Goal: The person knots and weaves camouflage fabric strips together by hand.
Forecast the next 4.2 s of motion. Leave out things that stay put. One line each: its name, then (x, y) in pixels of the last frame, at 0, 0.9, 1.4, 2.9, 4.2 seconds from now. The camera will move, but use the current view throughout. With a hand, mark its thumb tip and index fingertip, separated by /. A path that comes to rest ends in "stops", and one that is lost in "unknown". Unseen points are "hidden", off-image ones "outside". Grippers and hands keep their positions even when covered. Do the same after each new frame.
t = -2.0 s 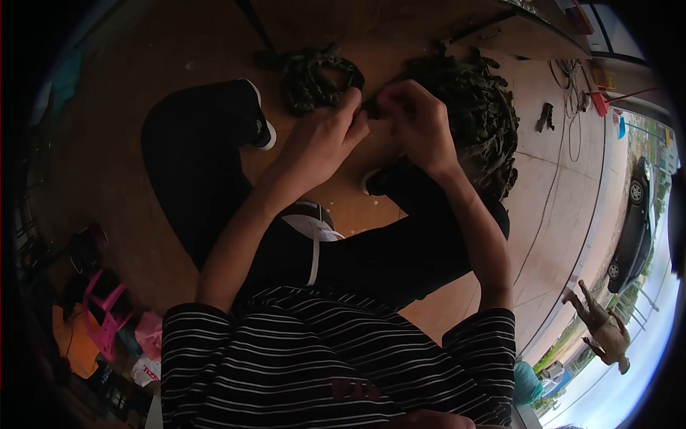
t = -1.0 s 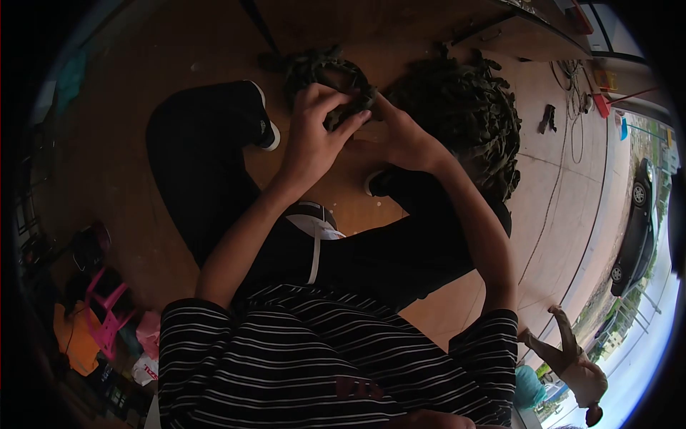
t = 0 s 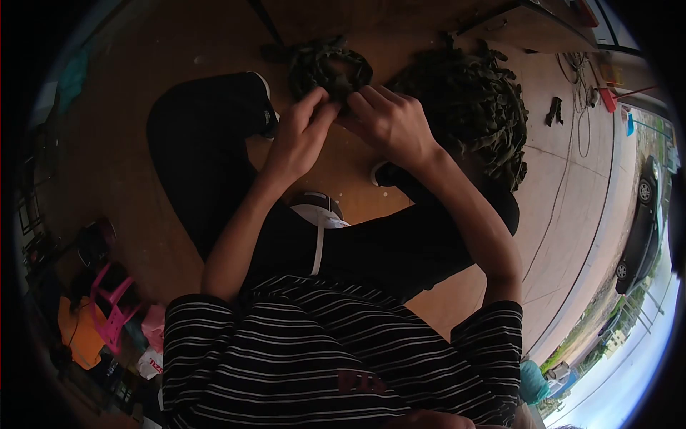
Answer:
dark camouflage fabric strip: (343, 102) (348, 114) (343, 113) (354, 113) (365, 130)
left hand: (336, 103)/(331, 112) (356, 128)/(340, 142) (336, 125)/(323, 142) (363, 130)/(364, 122) (351, 148)/(350, 123)
right hand: (345, 116)/(362, 110) (350, 118)/(354, 99) (355, 108)/(363, 104) (360, 131)/(361, 119) (365, 137)/(366, 116)

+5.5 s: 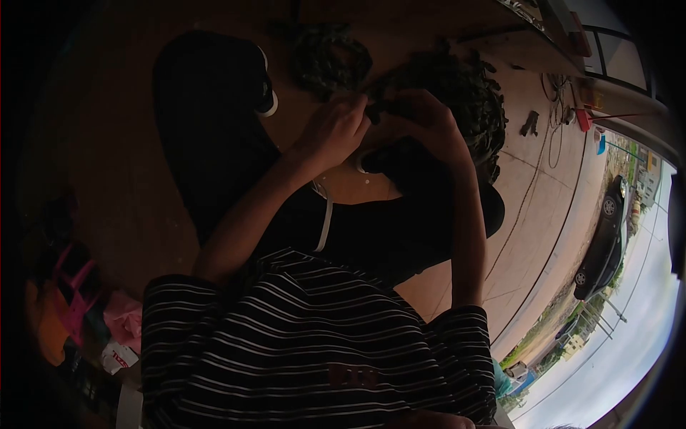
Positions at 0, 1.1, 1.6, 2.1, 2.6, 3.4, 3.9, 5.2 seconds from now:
dark camouflage fabric strip: (376, 108) (381, 98) (376, 98) (372, 103) (395, 109) (388, 132) (394, 146) (396, 115)
left hand: (364, 115)/(366, 100) (354, 116)/(336, 122) (364, 129)/(356, 107) (356, 110)/(346, 115) (373, 132)/(372, 111) (343, 141)/(337, 116) (383, 144)/(380, 135) (379, 136)/(385, 110)
right hand: (395, 120)/(398, 95) (441, 84)/(435, 82) (421, 97)/(422, 74) (396, 123)/(386, 118) (427, 126)/(422, 109) (447, 132)/(440, 116) (398, 163)/(396, 127) (415, 107)/(418, 98)

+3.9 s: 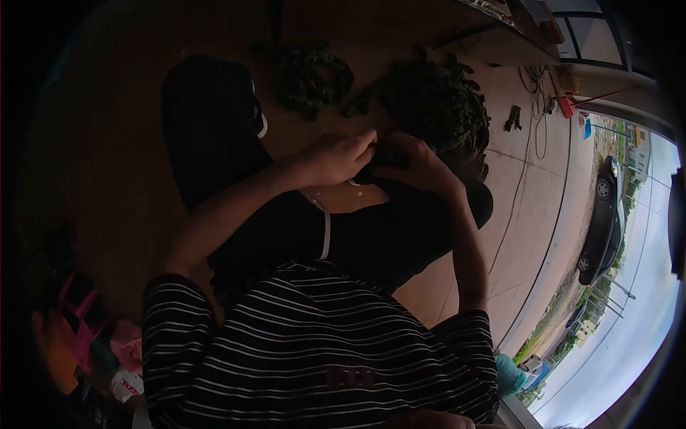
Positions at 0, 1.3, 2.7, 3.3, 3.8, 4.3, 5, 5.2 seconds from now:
dark camouflage fabric strip: (381, 156) (379, 126) (380, 122) (384, 122) (382, 122) (380, 121) stops
left hand: (370, 155)/(367, 146) (366, 148)/(369, 123) (361, 122)/(354, 130) (372, 126)/(363, 134) (365, 131)/(355, 142) (365, 138)/(355, 149) (368, 133)/(362, 127) (369, 134)/(362, 131)
right hand: (386, 170)/(380, 138) (397, 117)/(398, 109) (414, 111)/(408, 108) (407, 112)/(402, 108) (411, 108)/(405, 101) (404, 105)/(395, 104) (392, 121)/(390, 103) (392, 120)/(393, 106)

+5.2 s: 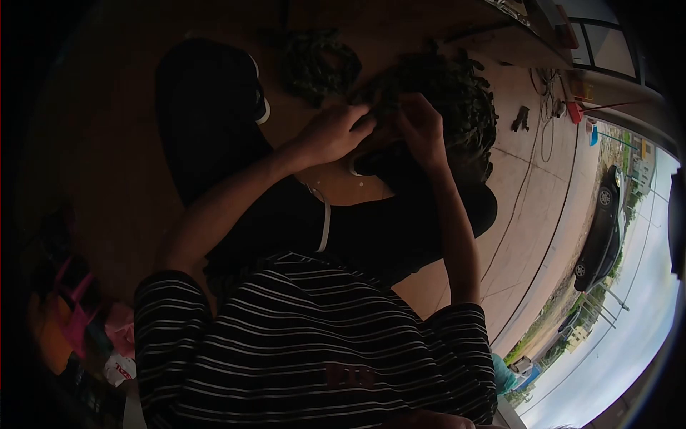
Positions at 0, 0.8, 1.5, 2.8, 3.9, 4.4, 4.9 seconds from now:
left hand: (373, 124)/(366, 121) (372, 112)/(362, 109) (382, 114)/(363, 125) (376, 118)/(375, 105) (377, 116)/(372, 104) (373, 123)/(371, 112) (368, 111)/(366, 108)
right hand: (398, 111)/(400, 96) (411, 105)/(400, 100) (414, 95)/(411, 94) (397, 105)/(398, 97) (400, 111)/(397, 101) (385, 115)/(384, 98) (398, 105)/(392, 93)

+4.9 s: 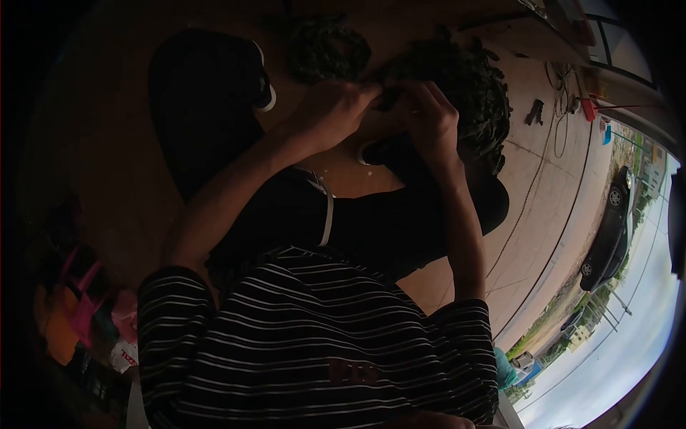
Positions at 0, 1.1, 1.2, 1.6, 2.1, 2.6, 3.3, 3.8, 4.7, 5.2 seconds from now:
dark camouflage fabric strip: (387, 93) (383, 100) (381, 96) (383, 92) (375, 108) (377, 109) (400, 56) (388, 41) (389, 61) (387, 64)
left hand: (374, 101)/(373, 98) (370, 96)/(372, 87) (367, 99)/(366, 89) (379, 98)/(374, 82) (375, 102)/(368, 96) (375, 108)/(371, 93) (396, 52)/(392, 43) (385, 31)/(382, 24) (386, 50)/(389, 38) (377, 57)/(388, 41)
right hand: (407, 96)/(400, 83) (403, 103)/(394, 94) (397, 104)/(392, 91) (398, 97)/(394, 85) (386, 108)/(388, 88) (387, 115)/(385, 95) (402, 74)/(404, 56) (395, 54)/(397, 32) (402, 63)/(399, 54) (407, 73)/(399, 60)

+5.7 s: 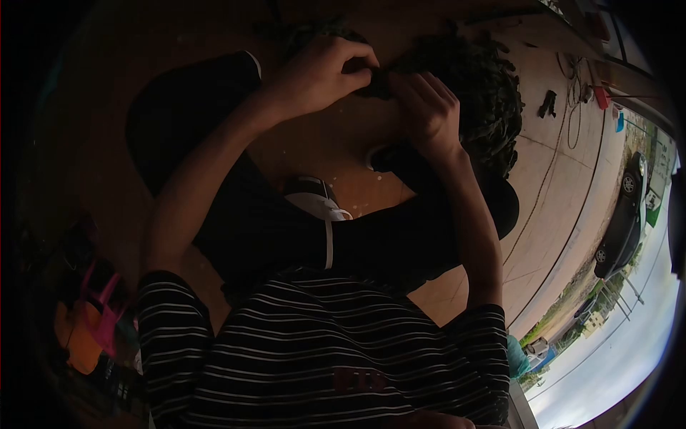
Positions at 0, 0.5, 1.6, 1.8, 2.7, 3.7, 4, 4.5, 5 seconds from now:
dark camouflage fabric strip: (378, 83) (385, 97) (390, 93) (387, 92) (380, 95) (389, 108) (382, 102) (392, 94) (398, 97)
left hand: (373, 75)/(372, 66) (387, 90)/(374, 81) (383, 101)/(382, 89) (380, 89)/(380, 72) (386, 80)/(381, 73) (378, 95)/(366, 88) (379, 91)/(370, 80) (386, 88)/(391, 71) (394, 89)/(393, 76)
right hand: (404, 94)/(392, 79) (401, 89)/(398, 89) (405, 96)/(401, 76) (406, 96)/(401, 76) (393, 97)/(402, 78) (398, 102)/(393, 91) (401, 99)/(393, 87) (410, 90)/(400, 78) (423, 86)/(413, 75)

